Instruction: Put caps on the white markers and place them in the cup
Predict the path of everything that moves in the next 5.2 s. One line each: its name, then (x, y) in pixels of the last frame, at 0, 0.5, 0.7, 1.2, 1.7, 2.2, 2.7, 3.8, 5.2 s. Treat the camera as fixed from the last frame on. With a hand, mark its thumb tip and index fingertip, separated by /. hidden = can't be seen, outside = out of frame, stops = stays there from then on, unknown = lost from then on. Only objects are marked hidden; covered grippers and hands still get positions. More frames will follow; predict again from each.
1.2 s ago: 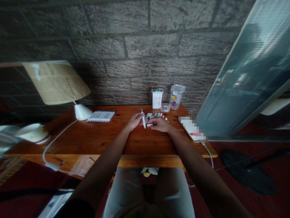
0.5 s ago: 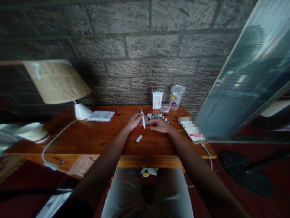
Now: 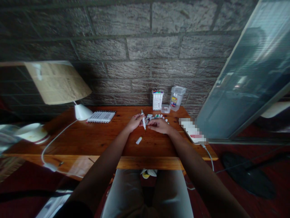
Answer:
white marker cap: (139, 140) (141, 140) hidden hidden hidden hidden (152, 125) (151, 125) (150, 125)
left hand: (146, 114)/(145, 119) (144, 114)/(145, 118) (145, 113)/(145, 118) (145, 112)/(144, 117) (145, 113)/(144, 117) (145, 113)/(145, 118) (145, 114)/(145, 118) (145, 113)/(145, 117) (141, 110)/(142, 115)
right hand: (148, 127)/(148, 127) (136, 146)/(138, 143) (138, 142)/(141, 140) (132, 144)/(137, 140) (151, 115)/(154, 119) (147, 122)/(149, 124) (148, 128)/(148, 126) (147, 130)/(148, 126) (147, 127)/(148, 126)

